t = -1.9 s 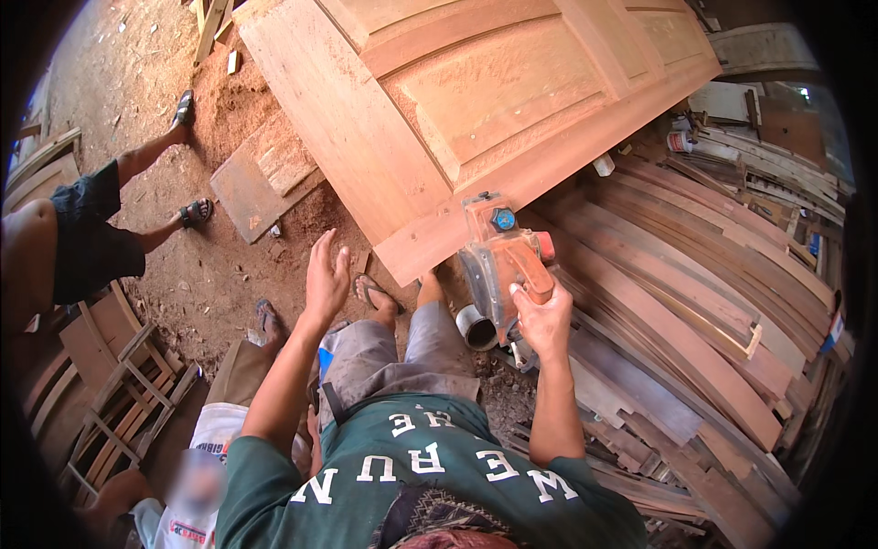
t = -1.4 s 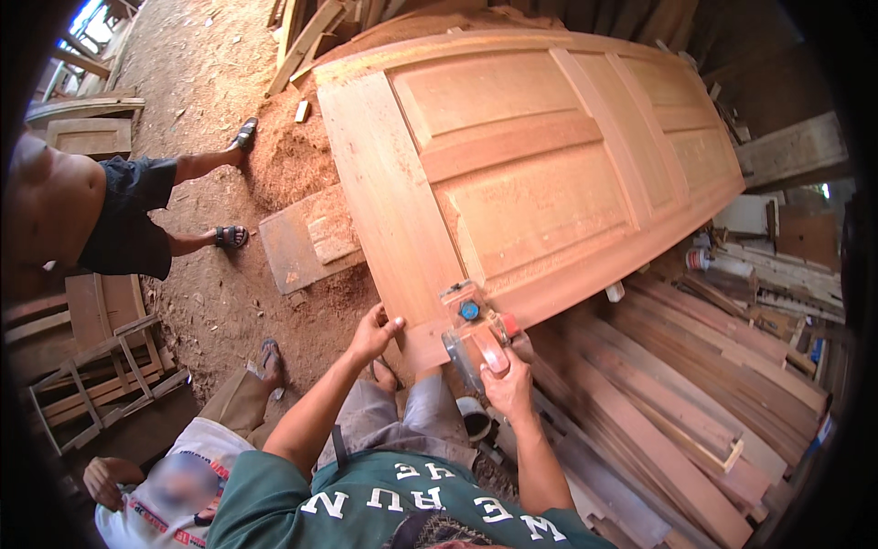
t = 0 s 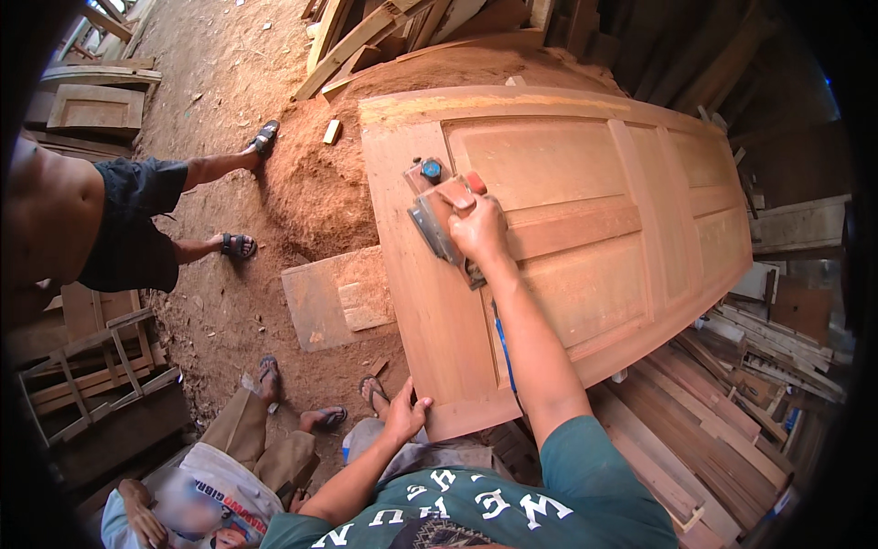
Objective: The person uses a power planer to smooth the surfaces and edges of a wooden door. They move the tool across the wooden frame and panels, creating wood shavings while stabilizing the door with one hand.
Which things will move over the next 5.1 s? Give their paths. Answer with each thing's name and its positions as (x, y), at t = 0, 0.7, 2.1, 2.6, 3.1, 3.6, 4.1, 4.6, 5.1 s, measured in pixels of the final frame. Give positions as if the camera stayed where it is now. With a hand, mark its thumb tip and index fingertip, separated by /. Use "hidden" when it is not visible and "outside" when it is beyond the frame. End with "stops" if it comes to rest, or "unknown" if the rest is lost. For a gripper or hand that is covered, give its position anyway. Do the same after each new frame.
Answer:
orange and gray electric planer: (447, 217) (422, 119) (464, 373) (439, 278) (415, 199) (401, 139) (418, 213) (450, 431) (426, 361)
left hand: (427, 399)/(419, 373) (430, 402)/(417, 371) (438, 354)/(442, 338) (433, 407)/(403, 367) (433, 411)/(404, 369) (436, 413)/(407, 375) (429, 410)/(405, 373) (394, 425)/(393, 404) (439, 425)/(433, 412)
right hand: (455, 214)/(463, 202) (428, 100)/(431, 95) (468, 391)/(475, 388) (447, 289)/(453, 276) (420, 195)/(424, 185) (403, 120)/(397, 106) (406, 197)/(420, 196) (451, 456)/(459, 453) (431, 385)/(440, 383)

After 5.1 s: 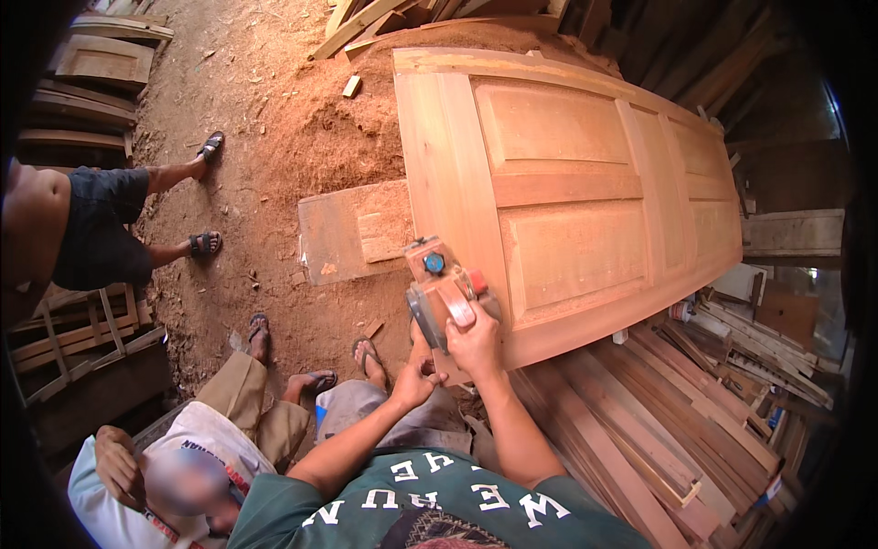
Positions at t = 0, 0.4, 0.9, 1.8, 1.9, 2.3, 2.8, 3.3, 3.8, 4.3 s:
orange and gray electric planer: (446, 295) (431, 221) (417, 136) (398, 74) (420, 82) (508, 234) (509, 262) (477, 359) (453, 312) (438, 228)
left hand: (445, 377)/(438, 364) (445, 378)/(436, 366) (446, 384)/(437, 372) (445, 385)/(435, 371) (443, 380)/(433, 366) (412, 144)/(396, 119) (404, 121)/(398, 98) (463, 347)/(475, 315) (429, 375)/(412, 338) (448, 371)/(429, 334)
right hand: (450, 320)/(458, 319) (438, 228)/(444, 219) (419, 130)/(424, 120) (399, 53)/(401, 49) (402, 60)/(412, 72) (514, 244)/(519, 230) (512, 288)/(518, 278) (477, 389)/(486, 384) (456, 342)/(466, 341) (444, 248)/(450, 246)

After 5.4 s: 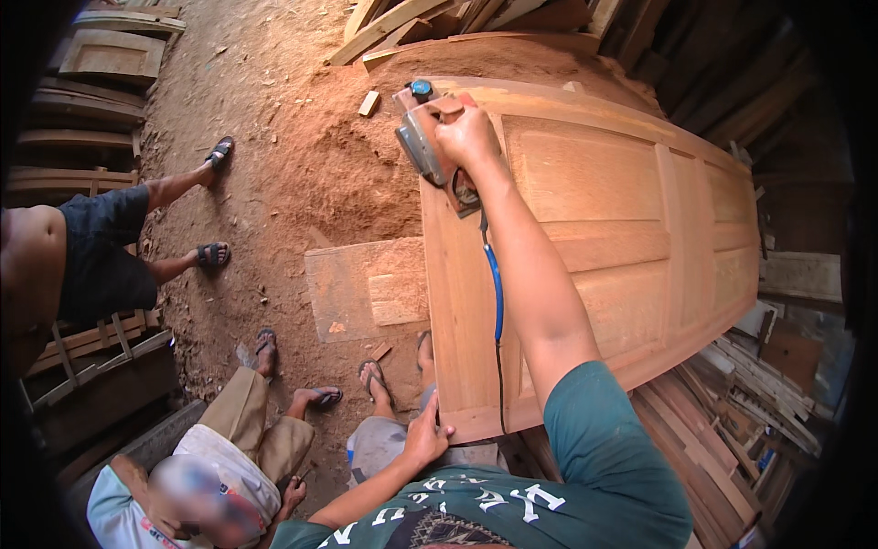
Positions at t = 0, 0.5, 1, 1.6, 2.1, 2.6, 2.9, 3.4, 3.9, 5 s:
orange and gray electric planer: (436, 140) (453, 128) (498, 431) (499, 391) (499, 276) (490, 173) (476, 134) (493, 170) (519, 431) (507, 230)
left hand: (451, 428)/(433, 389) (450, 427)/(432, 387) (480, 417)/(499, 393) (487, 375)/(499, 342) (465, 339)/(447, 309) (470, 344)/(448, 313) (469, 346)/(446, 316) (457, 337)/(446, 308) (448, 329)/(442, 302) (453, 340)/(442, 311)
right hand: (439, 125)/(433, 110) (439, 102)/(450, 115) (495, 451)/(503, 447) (497, 413)/(505, 411) (503, 287)/(508, 279) (487, 163)/(489, 156) (460, 99)/(472, 121) (474, 133)/(486, 142) (516, 453)/(523, 450) (510, 236)/(517, 225)

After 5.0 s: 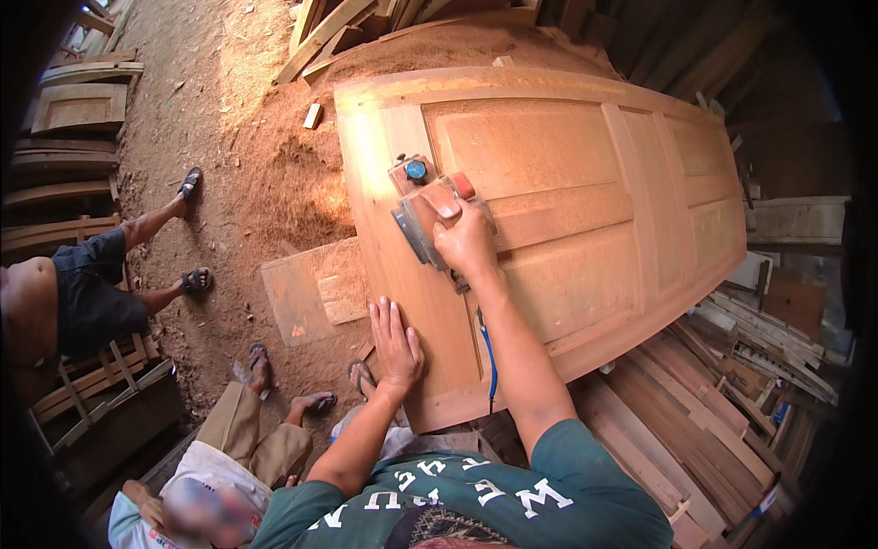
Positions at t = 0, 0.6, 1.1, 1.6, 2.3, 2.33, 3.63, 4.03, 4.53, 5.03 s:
orange and gray electric planer: (436, 217) (418, 116) (460, 155) (573, 391) (541, 412) (541, 410) (411, 414) (454, 398) (557, 374) (532, 390)
left hand: (409, 331)/(392, 303) (414, 337)/(394, 310) (409, 324)/(393, 300) (388, 380)/(386, 370) (399, 375)/(402, 369) (396, 376)/(399, 369) (456, 428)/(444, 421) (434, 420)/(424, 412) (537, 405)/(538, 387) (505, 416)/(486, 415)
right hand: (439, 222)/(447, 210) (395, 88)/(414, 94) (465, 135)/(473, 138) (586, 392)/(593, 387) (553, 427)/(551, 412) (554, 424)/(551, 410) (424, 415)/(413, 406) (482, 403)/(466, 395) (584, 384)/(575, 375) (553, 397)/(544, 388)

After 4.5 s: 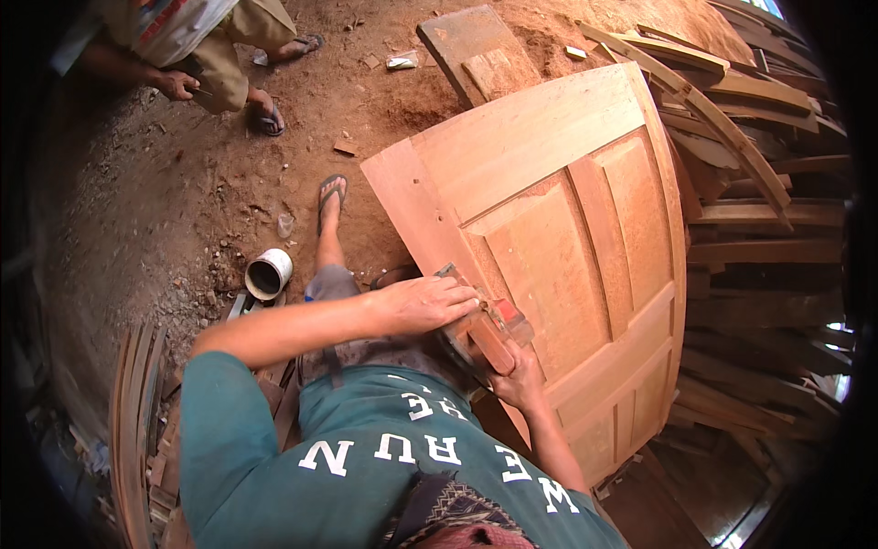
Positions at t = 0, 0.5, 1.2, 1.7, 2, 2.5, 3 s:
orange and gray electric planer: (480, 327) (460, 302) (377, 163) (487, 188) (412, 185) (474, 119) (462, 278)
left hand: (448, 317)/(478, 303) (419, 283)/(429, 249) (318, 279)/(309, 254) (270, 200)/(275, 188) (254, 153)/(260, 147) (262, 145)/(270, 138) (276, 140)/(285, 133)
right hand: (483, 363)/(488, 348) (463, 332)/(467, 316) (384, 186)/(389, 168) (475, 205)/(485, 197) (403, 200)/(421, 196) (466, 129)/(477, 133) (450, 287)/(461, 293)

